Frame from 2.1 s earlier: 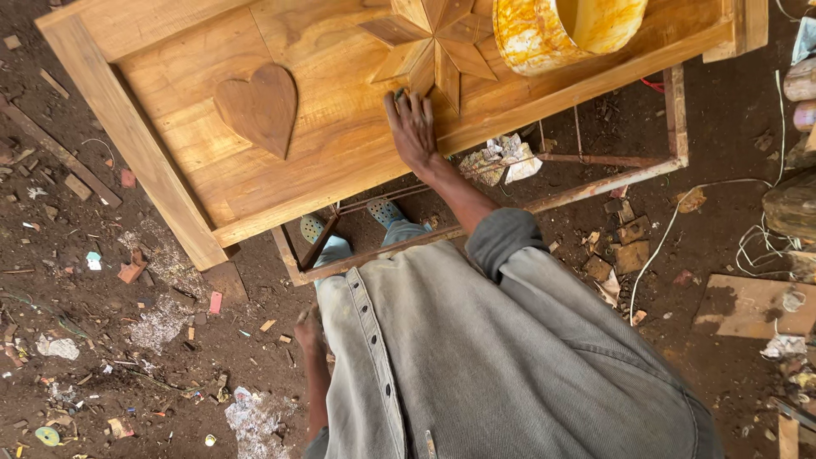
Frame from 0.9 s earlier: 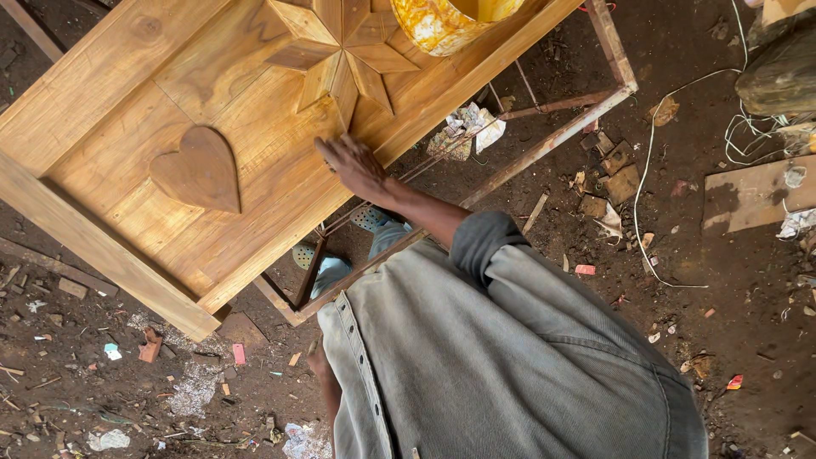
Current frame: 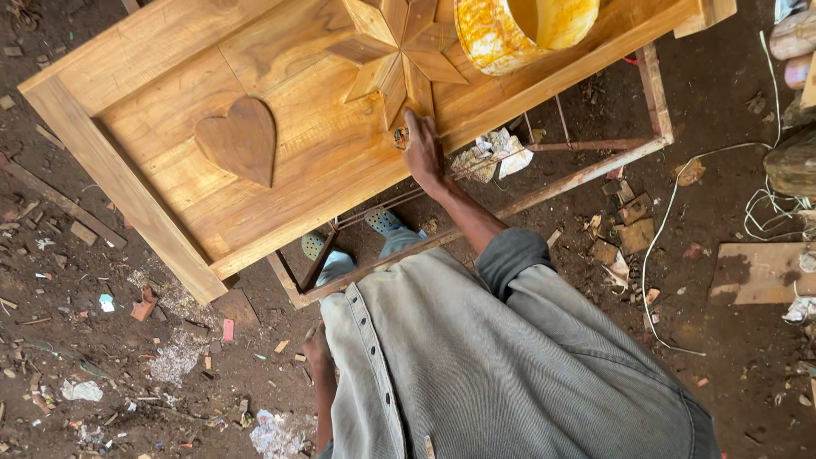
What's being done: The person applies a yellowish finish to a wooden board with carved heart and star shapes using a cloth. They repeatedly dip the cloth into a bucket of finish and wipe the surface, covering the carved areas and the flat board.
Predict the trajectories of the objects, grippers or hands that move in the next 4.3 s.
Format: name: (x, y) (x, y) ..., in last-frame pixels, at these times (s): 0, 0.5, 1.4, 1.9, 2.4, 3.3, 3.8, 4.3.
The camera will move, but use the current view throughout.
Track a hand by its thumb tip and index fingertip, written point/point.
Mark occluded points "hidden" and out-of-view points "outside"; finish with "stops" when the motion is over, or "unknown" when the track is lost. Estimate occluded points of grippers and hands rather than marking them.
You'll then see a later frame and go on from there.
green and orange stained cloth: (400, 134) (369, 127) (359, 110) (338, 84) (237, 151) (208, 191) (234, 246) (139, 82)
left hand: (323, 314)/(327, 314) (326, 311)/(329, 314) (333, 330)/(338, 330) (333, 362)/(339, 354) (340, 365)/(344, 359) (306, 363)/(312, 353) (317, 370)/(322, 363) (307, 376)/(314, 368)
right hand: (415, 137)/(405, 108) (381, 131)/(366, 103) (366, 121)/(360, 94) (340, 84)/(343, 43) (247, 134)/(209, 120) (214, 186)/(182, 179) (230, 249)/(217, 245) (143, 81)/(110, 78)

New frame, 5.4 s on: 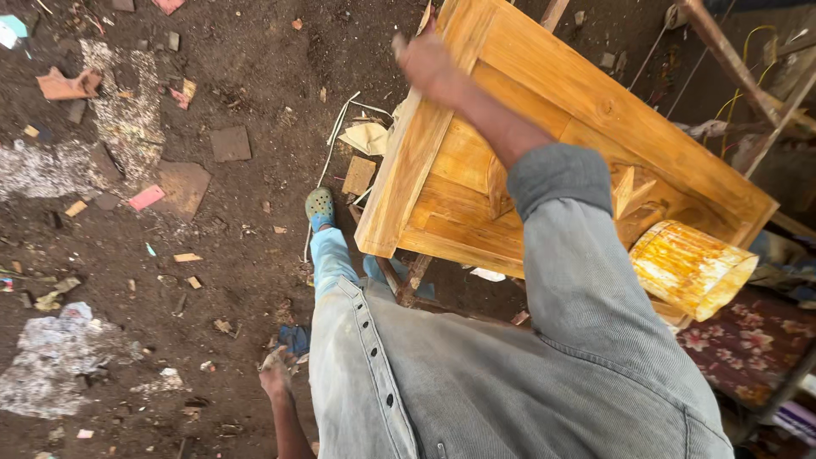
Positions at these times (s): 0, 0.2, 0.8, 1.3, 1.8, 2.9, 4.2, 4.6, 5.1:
green and orange stained cloth: hidden hidden (400, 150) (433, 76) outside (376, 243) (390, 220) (413, 219) (398, 201)
left hand: (277, 343)/(286, 337) (294, 342)/(300, 336) (295, 334)/(300, 331) (302, 347)/(307, 344) (307, 337)/(312, 331) (317, 340)/(321, 336) (286, 311)/(291, 304) (279, 309)/(286, 301) (291, 319)/(291, 316)
right hand: (401, 54)/(410, 70) (410, 164)/(374, 138) (422, 131)/(395, 117) (451, 48)/(437, 16) (485, 16)/outside (399, 228)/(372, 223) (405, 229)/(393, 220) (426, 230)/(420, 215) (404, 211)/(407, 182)

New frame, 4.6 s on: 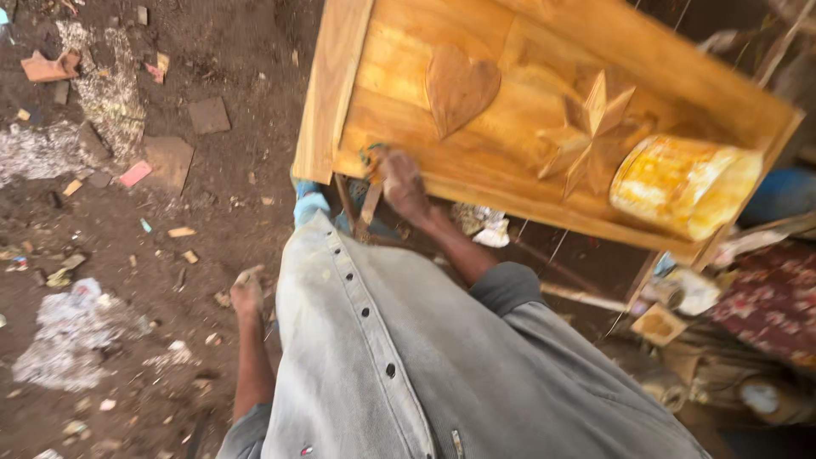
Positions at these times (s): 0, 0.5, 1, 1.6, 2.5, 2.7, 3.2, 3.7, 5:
yellow-stained plastic bucket: (683, 187) (683, 187) (683, 187) (683, 187) (683, 187) (683, 187) (683, 187) (683, 187) (356, 247)
green and orange stained cloth: (372, 158) (359, 143) (390, 153) (422, 154) (534, 68) (531, 66) (521, 143) (513, 217) (593, 177)
left hand: (256, 267)/(265, 260) (268, 277)/(270, 275) (262, 258)/(264, 258) (250, 206)/(249, 206) (311, 294)/(312, 306) (296, 262)/(299, 272) (505, 164)/(500, 155) (646, 145)/(610, 144) (293, 284)/(289, 292)
right hand: (389, 170)/(378, 152) (368, 155)/(364, 120) (403, 165)/(395, 142) (420, 172)/(422, 145) (509, 67)/(543, 35) (506, 70)/(536, 35) (500, 162)/(521, 137) (512, 219)/(533, 205) (582, 177)/(600, 177)

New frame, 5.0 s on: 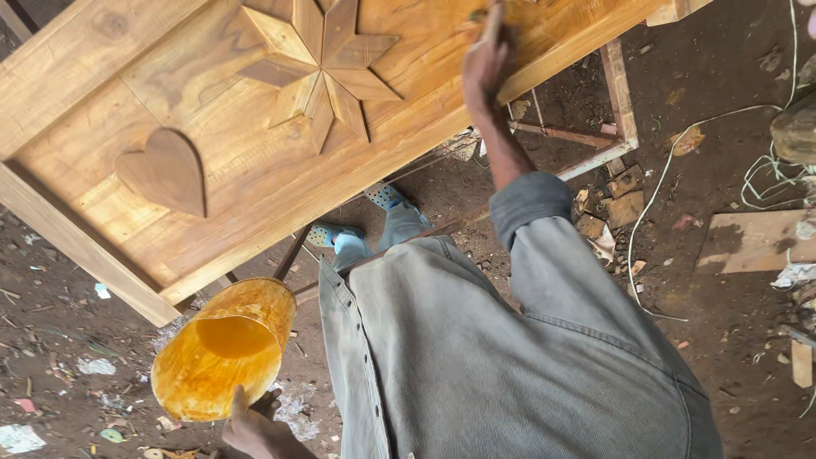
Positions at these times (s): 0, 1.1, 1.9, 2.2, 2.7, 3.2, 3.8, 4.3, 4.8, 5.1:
yellow-stained plastic bucket: (226, 349) (287, 345) (289, 340) (286, 342) (285, 341) (289, 339) (286, 341) (286, 339) stops
green and orange stained cloth: (477, 22) (370, 9) outside (344, 25) (318, 21) (307, 89) (341, 120) (343, 103) (380, 72) (324, 91)
left hand: (235, 388)/(250, 387) (295, 380)/(305, 374) (297, 373)/(312, 366) (294, 374)/(308, 368) (291, 374)/(308, 367) (294, 374)/(308, 367) (292, 376)/(306, 367) (296, 373)/(314, 375) (299, 370)/(315, 370) (302, 370)/(321, 374)
right hand: (464, 35)/(486, 12) (367, 12)/outside outside (365, 21)/outside (325, 19)/outside (322, 90)/(283, 86) (362, 129)/(326, 124) (366, 122)/(329, 106) (388, 72)/(372, 48) (329, 89)/(298, 70)

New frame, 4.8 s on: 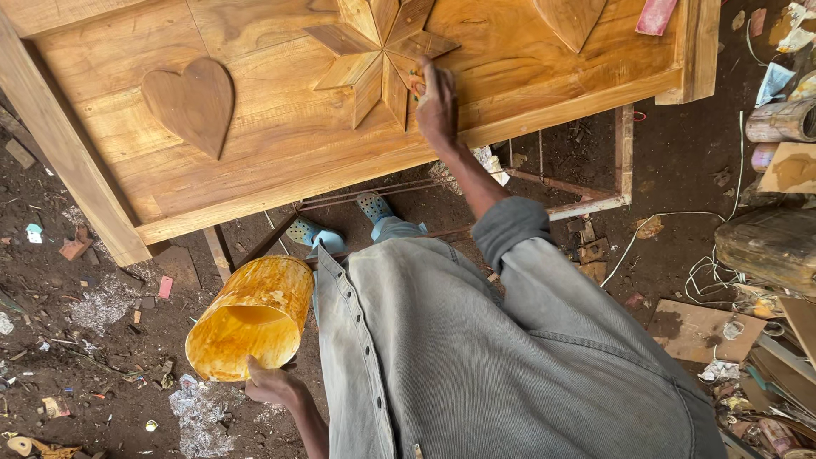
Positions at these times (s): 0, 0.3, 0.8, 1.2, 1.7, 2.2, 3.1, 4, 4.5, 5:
yellow-stained plastic bucket: (250, 319) (253, 320) (257, 320) (257, 324) (253, 326) (252, 328) (255, 319) (245, 322) (242, 328) (231, 331)
green and orange stained cloth: (417, 82) (362, 82) (376, 63) (439, 83) outside (416, 26) (401, 107) (398, 90) (481, 118) (390, 148)
left hand: (251, 358)/(268, 361) (253, 359)/(273, 367) (254, 361)/(276, 365) (254, 365)/(275, 363) (248, 369)/(268, 371) (250, 368)/(271, 372) (256, 360)/(270, 358) (244, 359)/(258, 362) (242, 371)/(251, 368) (232, 371)/(240, 368)
right hand: (423, 85)/(417, 58) (366, 83)/(346, 55) (373, 66)/(364, 31) (434, 87)/(434, 45) outside (419, 33)/outside (414, 107)/(396, 87) (403, 111)/(384, 89) (486, 128)/(482, 98) (412, 157)/(399, 141)

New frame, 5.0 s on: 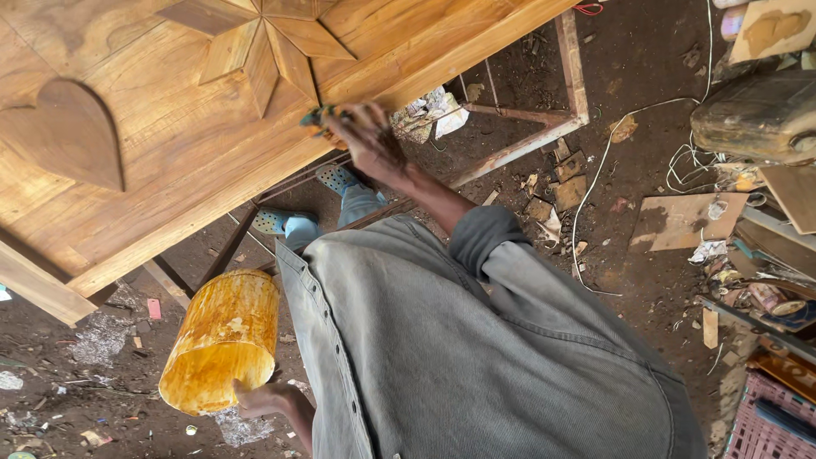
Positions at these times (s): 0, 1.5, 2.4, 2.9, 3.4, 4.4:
green and orange stained cloth: (321, 121) (426, 45) outside outside outside (319, 96)
left hand: (233, 380)/(242, 374) (222, 390)/(227, 386) (230, 390)/(241, 382) (236, 386)/(249, 378) (228, 377)/(244, 369) (231, 361)/(252, 354)
right hand: (349, 125)/(328, 112) (420, 54)/(412, 27) unknown

